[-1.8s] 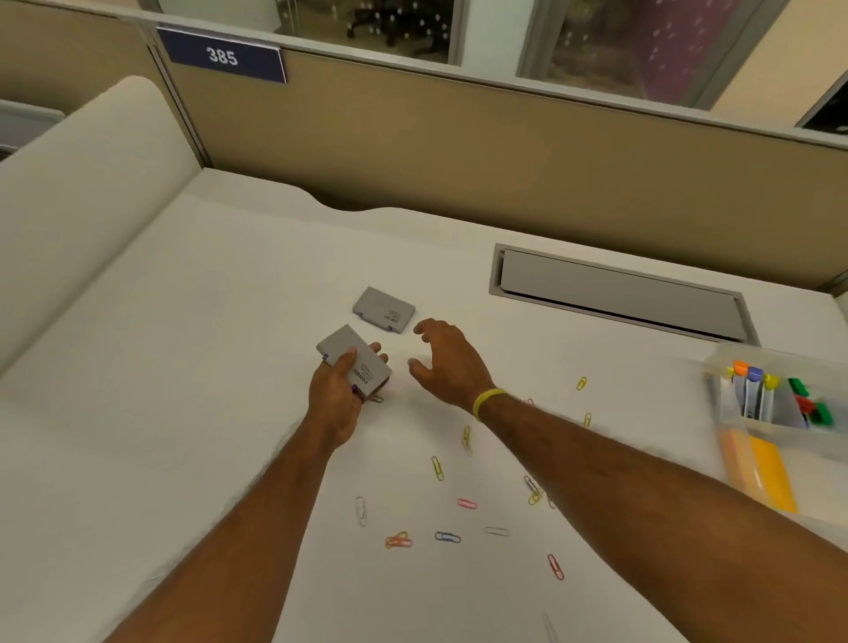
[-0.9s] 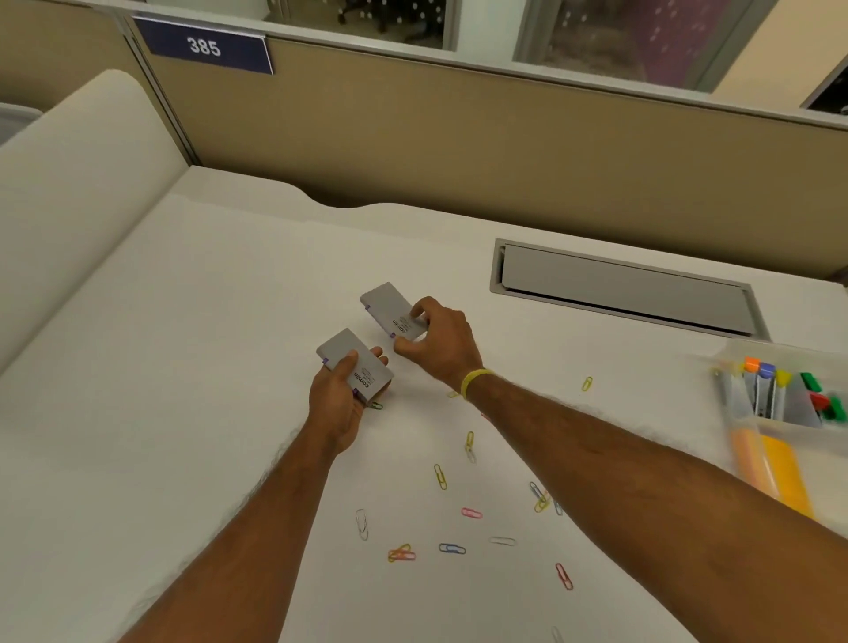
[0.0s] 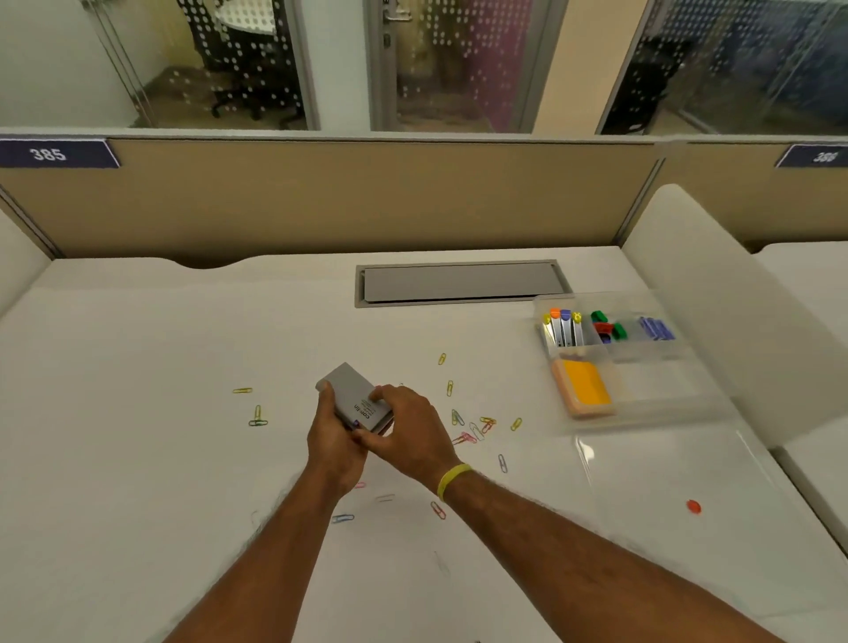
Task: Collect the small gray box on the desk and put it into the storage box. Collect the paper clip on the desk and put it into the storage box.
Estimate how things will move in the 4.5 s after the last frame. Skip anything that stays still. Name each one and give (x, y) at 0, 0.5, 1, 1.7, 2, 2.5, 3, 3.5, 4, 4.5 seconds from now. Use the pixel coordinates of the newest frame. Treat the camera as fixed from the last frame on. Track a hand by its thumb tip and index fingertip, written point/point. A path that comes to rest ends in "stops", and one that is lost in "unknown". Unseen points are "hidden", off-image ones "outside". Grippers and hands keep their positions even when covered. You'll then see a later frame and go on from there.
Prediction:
small gray box: (351, 419) (450, 411) hidden hidden hidden hidden hidden hidden hidden hidden
small gray box: (354, 395) (458, 392) (627, 361) (628, 367) (629, 366) (635, 377) stops
bunch of colored paper clips: (470, 430) (470, 430) (470, 430) (470, 430) (470, 430) (470, 430) (470, 430) (470, 430) (413, 457) (418, 459)
left hand: (328, 386)/(359, 379) (432, 376)/(456, 377) (529, 376)/(535, 390) (577, 383)/(572, 394) (568, 380)/(558, 387) (527, 444)/(506, 403) (421, 491)/(391, 442) (351, 515)/(292, 495) (393, 508)/(352, 463) (348, 537)/(325, 497)
right hand: (355, 430)/(375, 393) (462, 423)/(475, 396) (621, 385)/(643, 372) (629, 391)/(649, 381) (631, 381)/(646, 367) (552, 411)/(573, 369) (473, 470)/(495, 413) (433, 478)/(466, 417) (413, 500)/(420, 440) (437, 584)/(446, 539)

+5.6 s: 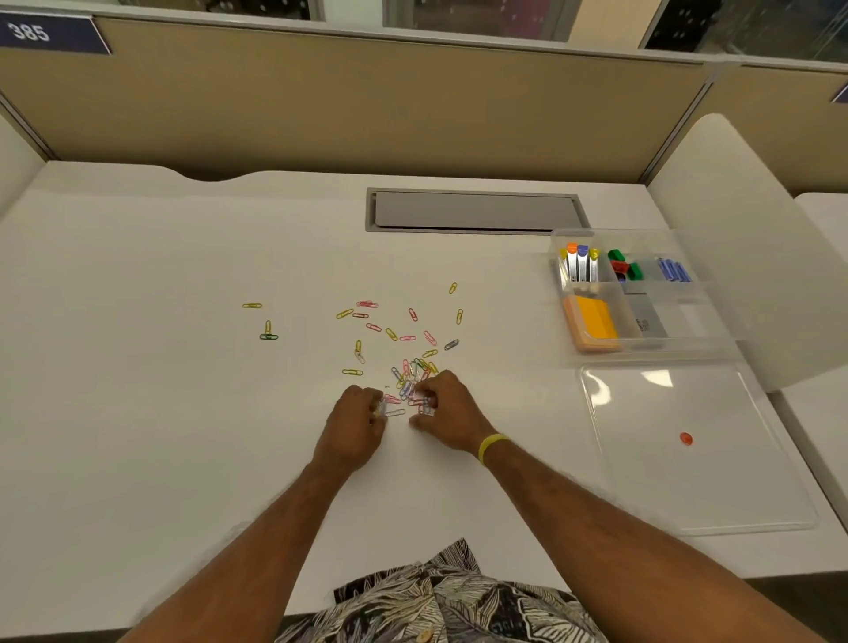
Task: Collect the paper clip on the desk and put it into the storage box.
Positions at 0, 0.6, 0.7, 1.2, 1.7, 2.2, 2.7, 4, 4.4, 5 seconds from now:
bunch of colored paper clips: (405, 392) (402, 397) (403, 394) (402, 397) (405, 395) (405, 387) (414, 382) (627, 321) (698, 302) (700, 327)
left hand: (384, 417)/(381, 395) (393, 412)/(396, 390) (388, 404)/(391, 382) (399, 412)/(399, 364) (405, 404)/(406, 373) (403, 395)/(404, 391) (410, 377)/(412, 373) (628, 322)/(624, 320) (697, 307)/(689, 305) (693, 295)/(694, 290)
right hand: (413, 419)/(417, 388) (411, 413)/(408, 389) (424, 395)/(415, 377) (402, 417)/(404, 364) (399, 420)/(405, 375) (409, 395)/(411, 391) (419, 385)/(418, 382) (647, 328)/(646, 326) (712, 305)/(714, 303) (738, 318)/(730, 308)

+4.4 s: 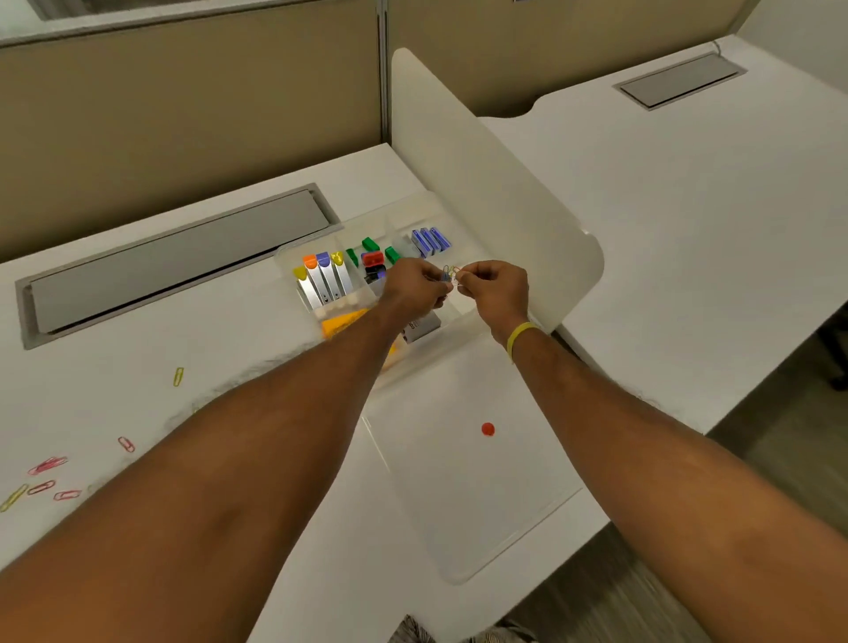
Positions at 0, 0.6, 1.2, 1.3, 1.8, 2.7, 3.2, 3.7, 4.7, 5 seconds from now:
bunch of colored paper clips: (450, 276) (469, 297) stops
bunch of colored paper clips: hidden hidden hidden hidden (104, 568) (118, 586) (107, 590) (118, 584) (110, 578) (117, 571)
left hand: (447, 285)/(443, 283) (441, 272)/(444, 263) (419, 307)/(430, 293) (402, 325)/(409, 311) (259, 484)/(242, 435) (124, 611)/(117, 538) (112, 617)/(71, 543) (107, 612)/(102, 553) (106, 586)/(110, 568) (104, 577)/(115, 564)
right hand: (461, 278)/(462, 273) (492, 278)/(482, 270) (430, 313)/(429, 296) (406, 331)/(406, 311) (279, 468)/(269, 402) (142, 596)/(133, 511) (129, 609)/(102, 520) (147, 580)/(139, 526) (116, 582)/(121, 564) (107, 577)/(126, 561)

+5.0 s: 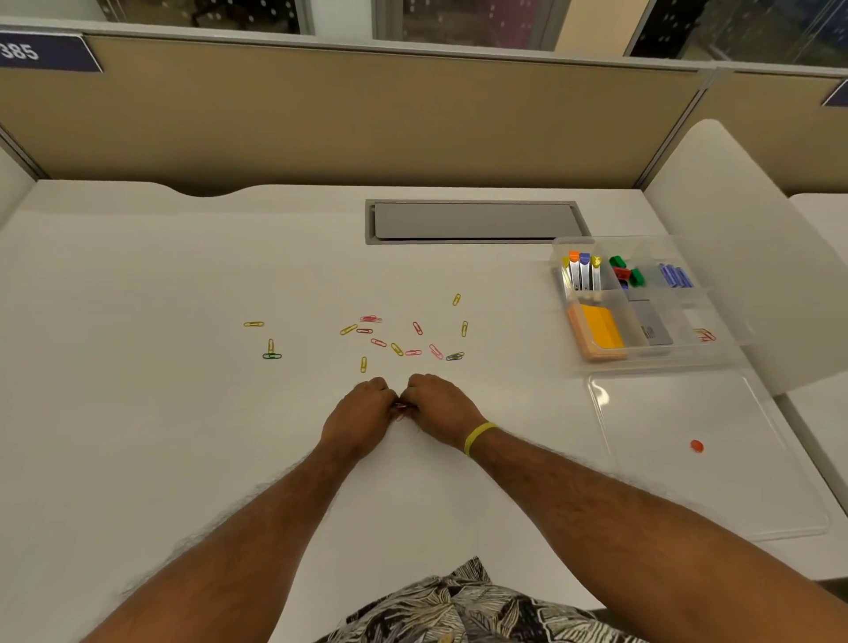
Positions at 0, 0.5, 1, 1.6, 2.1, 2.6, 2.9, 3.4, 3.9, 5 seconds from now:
bunch of colored paper clips: (400, 404) (410, 401) (459, 403) (629, 345) (718, 319) (697, 323) stops
left hand: (399, 403)/(397, 400) (407, 400)/(399, 410) (463, 400)/(460, 405) (633, 342)/(631, 343) (716, 313)/(713, 314) (698, 311)/(706, 294) (684, 339)/(676, 295) (565, 387)/(549, 331) (451, 437)/(428, 379) (398, 418)/(395, 408)
right hand: (402, 403)/(405, 402) (417, 399)/(414, 399) (471, 406)/(465, 407) (646, 346)/(639, 346) (738, 321)/(727, 323) (734, 328)/(737, 310) (681, 336)/(701, 304) (567, 376)/(583, 326) (482, 427)/(489, 372) (412, 421)/(405, 409)

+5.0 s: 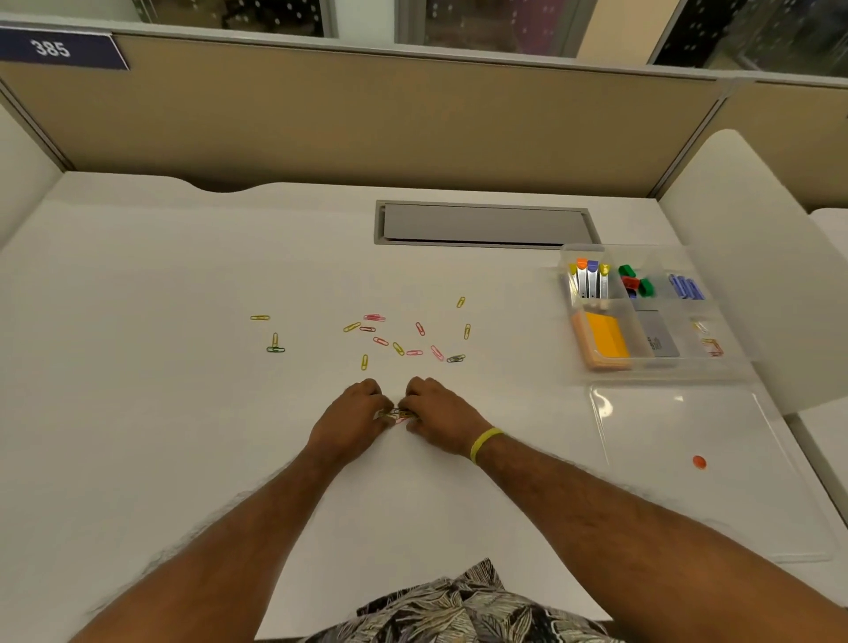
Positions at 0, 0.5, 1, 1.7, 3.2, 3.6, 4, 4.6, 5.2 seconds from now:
bunch of colored paper clips: (396, 415) (401, 415) (404, 411) (427, 407) (535, 372) (637, 338) (719, 318) (706, 336) (706, 336)
left hand: (395, 416)/(392, 406) (394, 410)/(393, 414) (401, 408)/(399, 409) (412, 415)/(411, 412) (541, 364)/(542, 367) (646, 332)/(649, 338) (722, 308)/(719, 310) (703, 299)/(710, 296) (618, 365)/(606, 324)
right hand: (408, 421)/(403, 408) (412, 414)/(408, 411) (408, 411)/(413, 414) (437, 410)/(439, 410) (546, 376)/(541, 378) (652, 342)/(646, 343) (725, 319)/(726, 321) (750, 340)/(739, 331) (612, 365)/(636, 325)

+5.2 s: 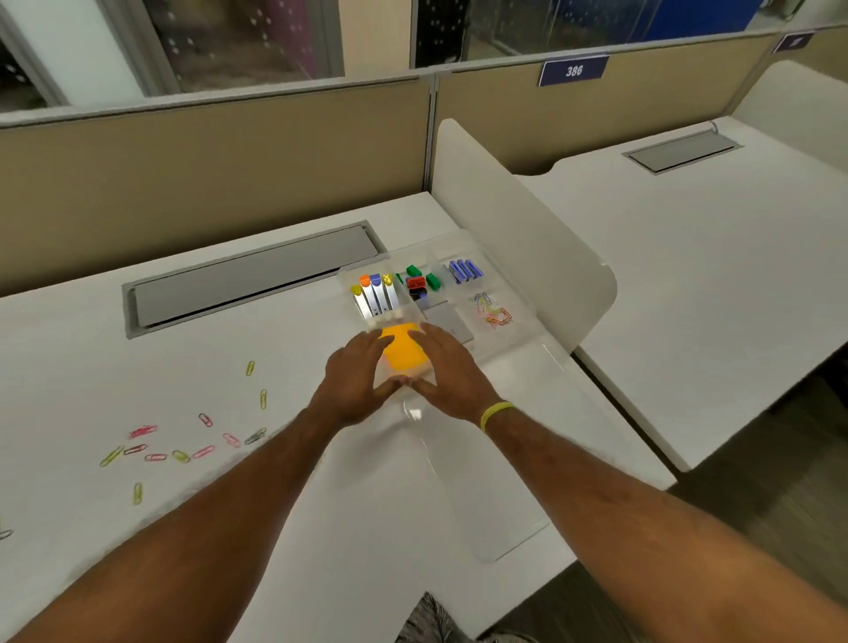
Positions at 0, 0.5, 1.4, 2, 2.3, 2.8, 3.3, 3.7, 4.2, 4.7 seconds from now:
bunch of colored paper clips: (200, 451) (200, 451) (200, 451) (219, 474) (218, 485) (222, 485) (214, 483) (214, 484) (212, 485) (227, 472)
left hand: (403, 381)/(387, 342) (288, 486)/(267, 440) (183, 499)/(141, 459) (231, 504)/(204, 455) (196, 523)/(185, 474) (165, 528)/(164, 489) (208, 505)/(190, 469) (207, 491)/(203, 489) (204, 488)/(200, 495) (212, 473)/(216, 476)
right hand: (400, 382)/(412, 332) (317, 460)/(314, 399) (249, 454)/(250, 396) (230, 494)/(218, 444) (247, 501)/(229, 460) (213, 521)/(222, 463) (216, 507)/(221, 455) (213, 488)/(216, 480) (213, 488)/(218, 484) (228, 478)/(233, 474)

